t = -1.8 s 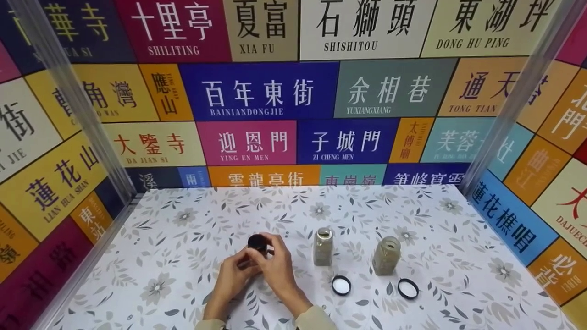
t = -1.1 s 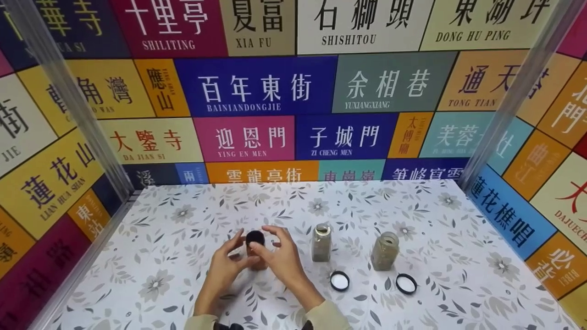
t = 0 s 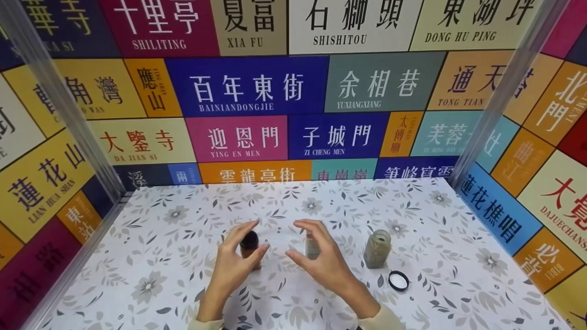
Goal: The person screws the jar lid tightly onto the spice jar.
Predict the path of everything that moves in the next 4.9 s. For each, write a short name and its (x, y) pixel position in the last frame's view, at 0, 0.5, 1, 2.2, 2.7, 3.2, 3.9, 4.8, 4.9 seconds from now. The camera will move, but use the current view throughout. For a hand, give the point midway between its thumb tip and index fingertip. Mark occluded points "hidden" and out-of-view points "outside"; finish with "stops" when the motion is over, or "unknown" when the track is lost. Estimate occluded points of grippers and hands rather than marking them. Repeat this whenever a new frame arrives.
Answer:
black jar lid with white liner: (333, 279) (333, 279) (333, 279) (333, 279) (335, 279) (334, 273) (336, 253) (331, 240) (331, 240)
left hand: (270, 228) (298, 236) (310, 245) (320, 235) stops
right hand: (296, 232) (321, 238) (341, 238) (340, 276) (338, 278) (336, 270) (339, 249) (335, 236) (335, 235)

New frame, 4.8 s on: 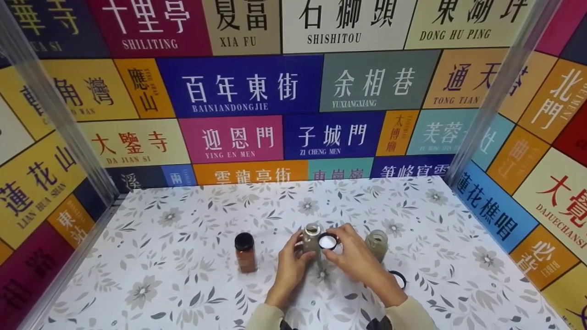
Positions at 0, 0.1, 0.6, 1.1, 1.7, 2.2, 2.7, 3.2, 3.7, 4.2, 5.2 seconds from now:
black jar lid with white liner: (327, 241) (327, 241) (325, 232) (314, 228) stops
right hand: (331, 237) (331, 236) (329, 227) (317, 221) stops

